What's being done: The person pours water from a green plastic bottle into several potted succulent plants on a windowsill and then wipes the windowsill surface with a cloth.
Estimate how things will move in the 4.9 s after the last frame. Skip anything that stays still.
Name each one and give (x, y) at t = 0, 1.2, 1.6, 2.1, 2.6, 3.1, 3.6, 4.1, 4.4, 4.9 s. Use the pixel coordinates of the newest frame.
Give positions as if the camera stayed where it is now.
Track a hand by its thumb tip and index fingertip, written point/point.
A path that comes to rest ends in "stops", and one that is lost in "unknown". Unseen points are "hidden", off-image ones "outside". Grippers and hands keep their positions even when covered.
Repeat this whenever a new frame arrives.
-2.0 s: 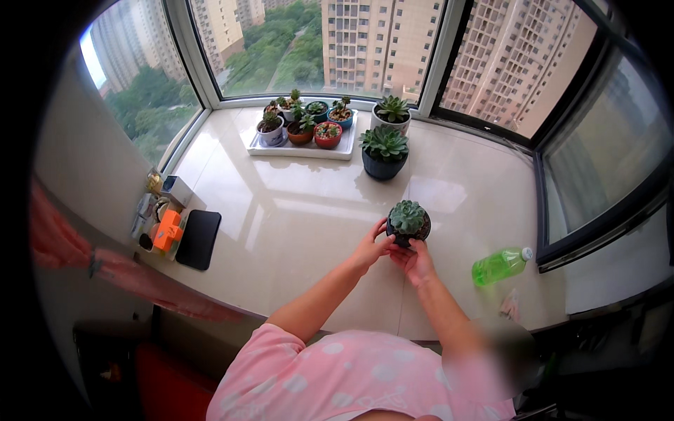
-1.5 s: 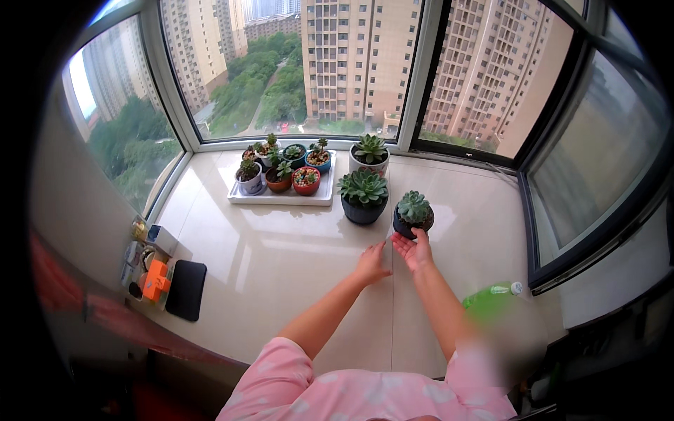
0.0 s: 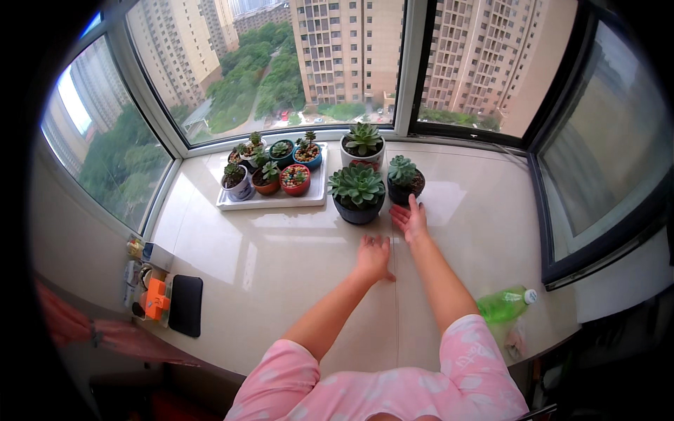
small white cloth: (515, 340) (521, 326) (489, 337) (456, 337) (436, 300) (355, 236) (277, 219) (239, 232) (247, 266) (264, 324)
left hand: (391, 282)/(385, 239) (419, 333)/(416, 328) (368, 345)/(367, 342) (296, 337)/(297, 334) (246, 324)/(239, 315) (253, 331)/(244, 322) (255, 335)/(245, 326) (255, 335)/(245, 326) (253, 330)/(245, 323) (253, 327)/(246, 321)
right hand: (412, 194)/(413, 199) (496, 329)/(506, 319) (477, 335)/(479, 327) (436, 334)/(455, 321) (415, 293)/(438, 279) (344, 246)/(356, 223) (271, 235)/(277, 212) (255, 237)/(244, 231) (265, 273)/(250, 268) (291, 326)/(273, 327)

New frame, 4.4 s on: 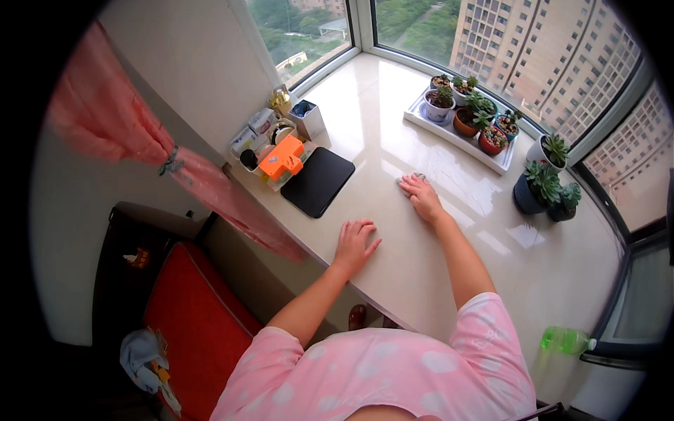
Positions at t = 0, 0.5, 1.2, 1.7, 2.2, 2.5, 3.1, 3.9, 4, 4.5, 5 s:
small white cloth: (413, 182) (409, 240) (516, 275) (456, 233) (404, 241) (405, 209) (418, 145) (521, 239) (524, 250) (473, 240) (398, 249)
right hand: (412, 197)/(400, 185) (414, 257)/(398, 249) (514, 286)/(518, 271) (447, 242)/(451, 223) (391, 263)/(383, 245) (395, 228)/(390, 210) (407, 152)/(410, 138) (507, 236)/(520, 228) (513, 249)/(526, 242) (457, 245)/(469, 232) (385, 268)/(388, 247)

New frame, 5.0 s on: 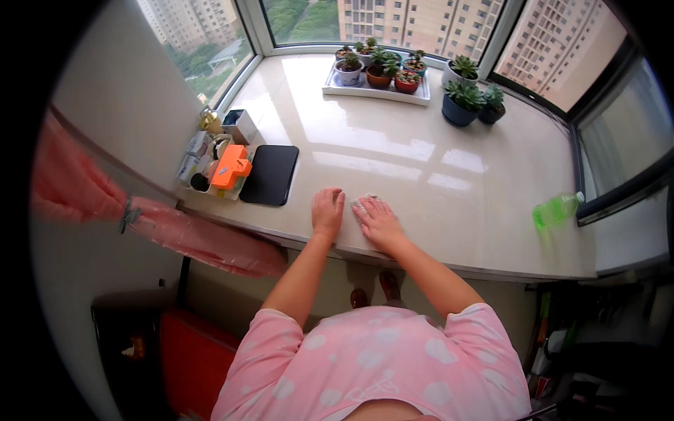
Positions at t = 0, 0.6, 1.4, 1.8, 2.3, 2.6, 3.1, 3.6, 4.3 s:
small white cloth: (366, 203) (501, 231) (358, 174) (394, 196) (527, 236) (537, 239) (545, 251) (526, 221) (544, 215)
green plastic bottle: (556, 212) (556, 212) (556, 212) (556, 212) (556, 212) (556, 212) (554, 204) (503, 169) (447, 153)
left hand: (343, 195)/(339, 192) (341, 194)/(339, 192) (311, 210)/(316, 206) (362, 214)/(367, 211) (484, 233)/(483, 227) (503, 225)/(499, 214) (541, 218)/(538, 182) (499, 184)/(483, 158) (445, 171)/(422, 145)
right hand: (364, 225)/(357, 206) (499, 226)/(503, 215) (345, 195)/(344, 176) (385, 217)/(377, 201) (521, 243)/(521, 232) (532, 247)/(531, 236) (540, 256)/(541, 247) (519, 227)/(518, 216) (538, 217)/(540, 209)

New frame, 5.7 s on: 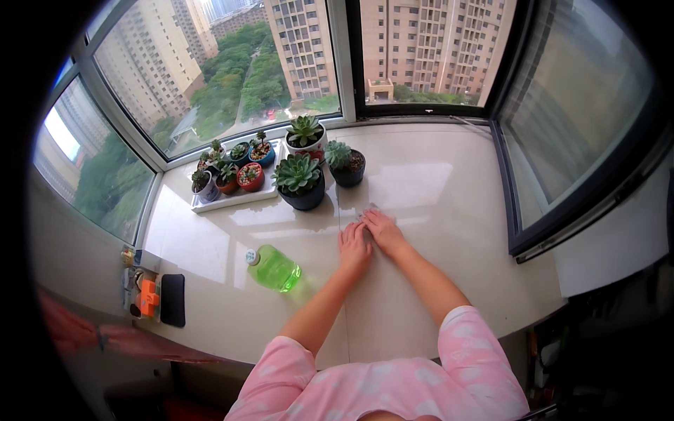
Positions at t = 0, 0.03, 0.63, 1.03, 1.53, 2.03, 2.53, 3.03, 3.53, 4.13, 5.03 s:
small white cloth: (370, 213) (370, 210) (365, 149) (415, 139) (494, 178) (399, 170) (493, 195) (390, 200) (496, 223) (468, 274) (531, 285)
dark-framed window sash: (574, 121) (574, 121) (574, 121) (574, 121) (574, 121) (574, 121) (574, 121) (574, 121) (574, 121) (574, 121) (555, 151)
right hand: (378, 226)/(371, 216) (372, 225)/(364, 215) (363, 156)/(359, 150) (406, 140)/(409, 137) (485, 174)/(487, 172) (393, 179)/(390, 170) (487, 196)/(488, 188) (386, 213)/(383, 201) (487, 223)/(492, 215) (459, 283)/(459, 273) (525, 298)/(524, 287)

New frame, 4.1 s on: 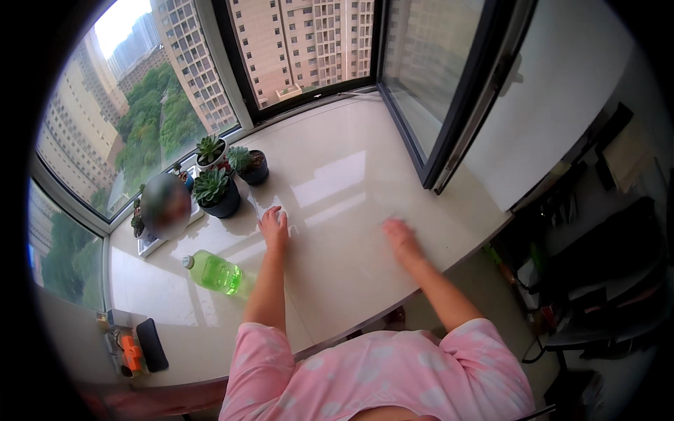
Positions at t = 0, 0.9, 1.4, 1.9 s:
small white cloth: (395, 223) (465, 212) (454, 208) (428, 206)
dark-framed window sash: (442, 68) (431, 83) (406, 71) (334, 48)
left hand: (286, 215)/(280, 208) (445, 183)/(412, 157) (426, 176)/(401, 153) (333, 169)/(312, 154)
right hand: (388, 234)/(386, 226) (465, 226)/(458, 217) (457, 222)/(451, 214) (434, 219)/(425, 212)

